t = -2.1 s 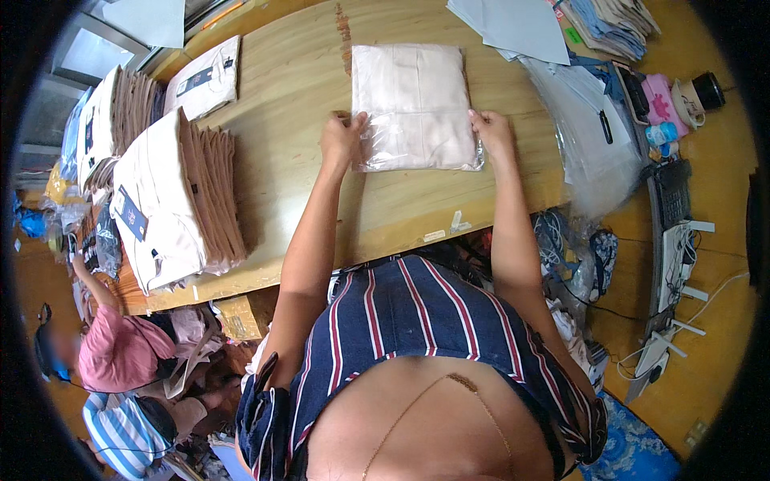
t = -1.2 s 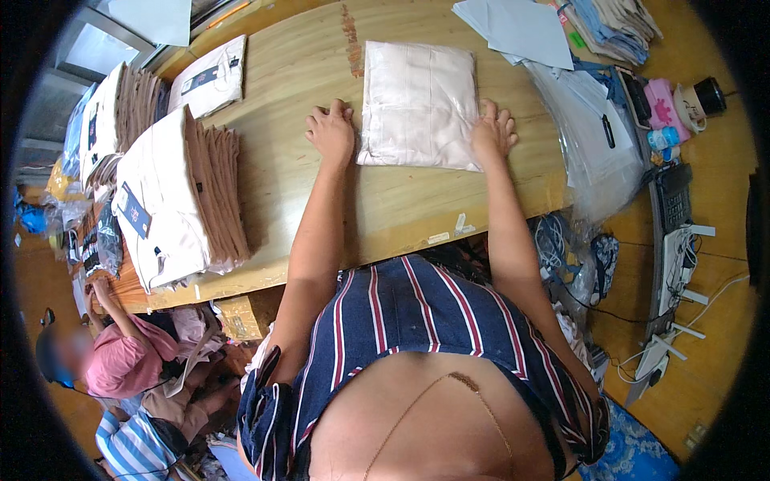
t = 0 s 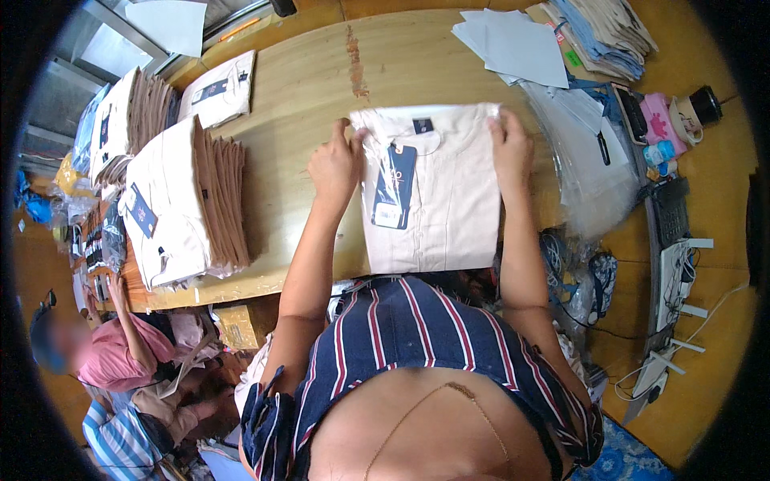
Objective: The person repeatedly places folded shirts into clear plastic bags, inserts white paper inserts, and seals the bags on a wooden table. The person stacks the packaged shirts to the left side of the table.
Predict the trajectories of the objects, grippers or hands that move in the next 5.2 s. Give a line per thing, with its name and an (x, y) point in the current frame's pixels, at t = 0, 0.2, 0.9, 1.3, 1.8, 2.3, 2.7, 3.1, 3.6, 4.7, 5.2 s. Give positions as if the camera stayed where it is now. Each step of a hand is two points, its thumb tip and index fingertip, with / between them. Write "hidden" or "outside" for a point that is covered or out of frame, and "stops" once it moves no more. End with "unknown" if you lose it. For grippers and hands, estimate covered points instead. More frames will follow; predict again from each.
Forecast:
folded cream shirt in clear bag: (430, 186) (427, 193) (428, 197) (430, 198) (439, 194) (415, 136) (295, 60) (300, 55) stops
folded cream shirt with navy tag: (165, 204) (165, 204) (165, 204) (165, 204) (165, 204) (165, 204) (165, 204) (174, 206) (174, 215) (382, 191) (386, 190)
left hand: (361, 131)/(342, 126) (402, 150)/(377, 126) unknown
right hand: (493, 121)/(504, 109) (459, 134)/(476, 115) (434, 158)/(445, 132) (433, 159)/(446, 134) (469, 130)/(478, 122) (465, 96)/(460, 92) (341, 56)/(356, 39) (195, 134)/(205, 112) (201, 229)/(199, 219) (376, 186)/(371, 163) (504, 143)/(508, 132)

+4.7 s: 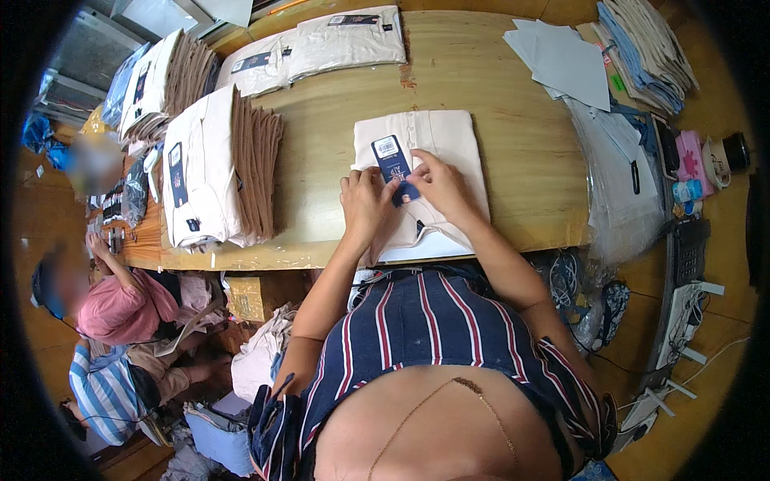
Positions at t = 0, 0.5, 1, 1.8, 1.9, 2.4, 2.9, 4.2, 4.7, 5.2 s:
clear plastic bag: hidden hidden (603, 177) (546, 166) (538, 165) (526, 162) (525, 161) (524, 159) (530, 161) (534, 167)
white paper sheet: hidden hidden hidden (556, 152) (548, 153) (541, 135) (543, 136) (529, 128) (531, 135) (533, 141)
left hand: (394, 186)/(376, 171) (392, 168)/(378, 150) (479, 171)/(480, 144) (518, 154)/(539, 130) (537, 188)/(556, 171) (543, 203)/(559, 189) (550, 206)/(560, 191) (535, 184)/(543, 165) unknown
right hand: (413, 178)/(412, 154) (543, 155)/(549, 145) (635, 169)/(640, 177) (575, 223)/(575, 204) (571, 227)/(568, 209) (568, 216)/(568, 196) (571, 203)/(573, 200) (570, 228)/(573, 223) (538, 217)/(546, 197) (549, 265)/(549, 262)

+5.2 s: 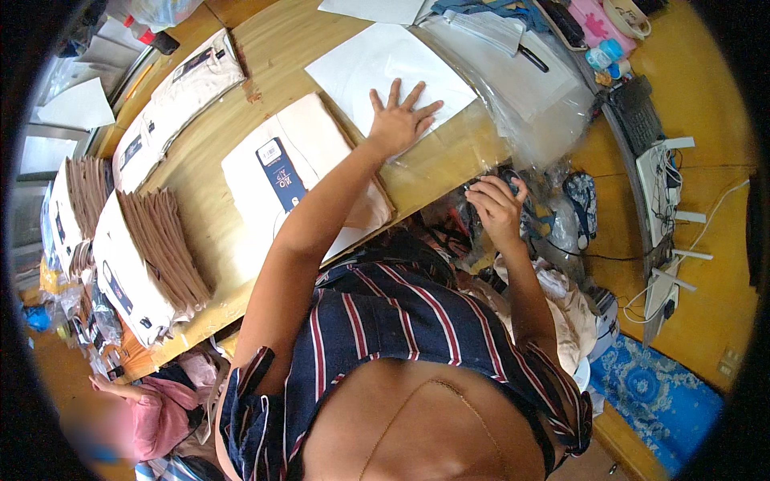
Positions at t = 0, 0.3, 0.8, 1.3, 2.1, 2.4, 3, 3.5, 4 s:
clear plastic bag: (411, 108) (443, 156) (435, 158) (352, 149) (275, 256) (250, 250) (286, 226) (276, 205) (275, 199)
white paper sheet: (390, 84) (429, 136) (443, 154) (366, 141) outside stops
left hand: (432, 121)/(437, 102) (483, 156)/(479, 142) (412, 101)/(393, 95) (265, 126)/(268, 123) (235, 313)/(224, 318) (250, 222)/(234, 209) (278, 155)/(279, 141) (253, 144)/(242, 119) (346, 204)/(333, 167)
right hand: (474, 199)/(473, 196) (513, 208)/(519, 194) (494, 196)/(495, 190) (484, 164)/(482, 146) (421, 26)/(442, 10) (323, 255)/(289, 219) (351, 209)/(347, 187) (369, 140)/(370, 134) (385, 132)/(382, 129)

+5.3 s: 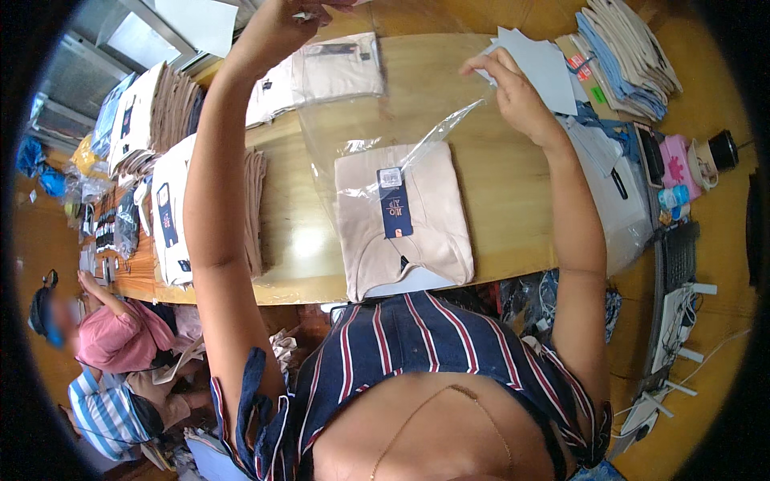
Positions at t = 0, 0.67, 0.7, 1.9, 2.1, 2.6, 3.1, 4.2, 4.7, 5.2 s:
clear plastic bag: (385, 102) (389, 76) (390, 75) (386, 119) (385, 120) (384, 133) (389, 173) (410, 222) stops
left hand: (318, 22)/(340, 9) (255, 38)/(244, 24) (270, 55)/(260, 45) (334, 167)/(331, 163) (332, 175)/(331, 172) (333, 200)/(330, 197) (340, 247)/(334, 244) (408, 218)/(414, 191) (404, 215)/(412, 186) (418, 221)/(430, 192)
right hand: (495, 91)/(458, 81) outside (489, 1)/outside (445, 139)/(449, 136) (448, 150)/(451, 146) (458, 183)/(459, 176) (468, 230)/(470, 223) (484, 249)/(473, 237) (484, 206)/(463, 189) (490, 205)/(470, 189)

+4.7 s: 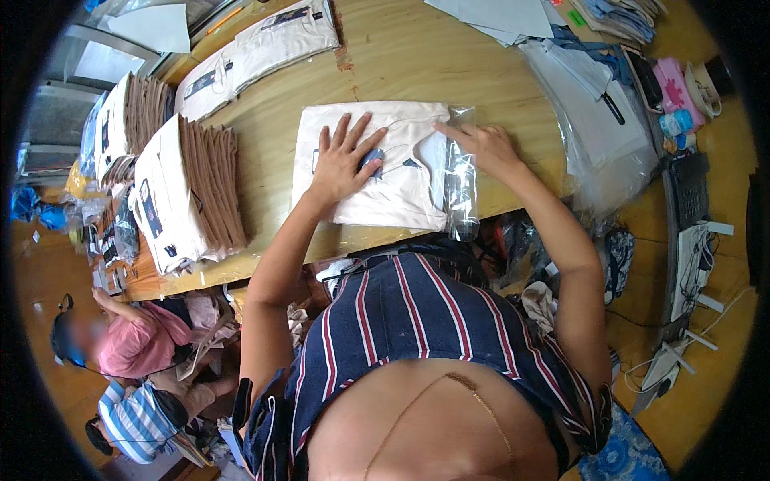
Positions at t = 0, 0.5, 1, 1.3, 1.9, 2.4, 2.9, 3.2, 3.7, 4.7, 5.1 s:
left hand: (379, 161)/(383, 130) (394, 164)/(402, 133) (363, 142)/(357, 115) (347, 150)/(338, 125) (351, 151)/(340, 125) unknown
right hand: (466, 142)/(439, 125) (473, 141)/(448, 125) (439, 166)/(424, 144) (425, 172)/(417, 153) (432, 166)/(439, 144) (432, 167)/(435, 152) (430, 155)/(432, 145) (450, 149)/(434, 140) (463, 147)/(443, 125) (464, 113)/(472, 113) (464, 207)/(463, 209)

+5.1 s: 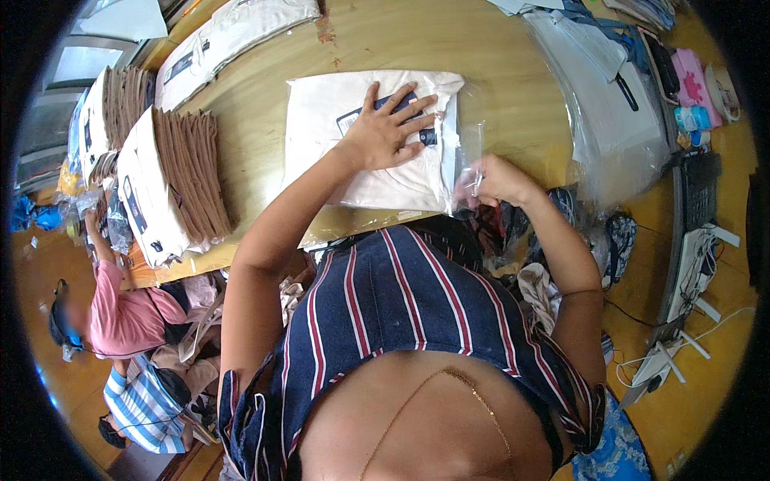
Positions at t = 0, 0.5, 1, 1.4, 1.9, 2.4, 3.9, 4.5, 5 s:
folded cream shirt with navy tag: (371, 141) (376, 139) (396, 129) (368, 63) (379, 70) (384, 95) stops
clear plastic bag: (383, 144) (388, 142) (411, 124) (368, 46) (380, 83) (385, 100) (389, 93) (386, 93) (381, 92)
left hand: (420, 142)/(439, 114) (426, 128)/(438, 103) (461, 73)/(463, 49) outside (318, 139)/(320, 133) (325, 148)/(325, 156) (334, 132)/(340, 107) (334, 134)/(340, 107) (332, 131)/(321, 109)
right hand: (459, 190)/(458, 192) (493, 185)/(494, 192) (449, 222)/(453, 195) outside (461, 125)/(454, 116) (471, 130)/(468, 135) (455, 70)/(463, 67) (460, 71)/(469, 56) (461, 89)/(455, 76)

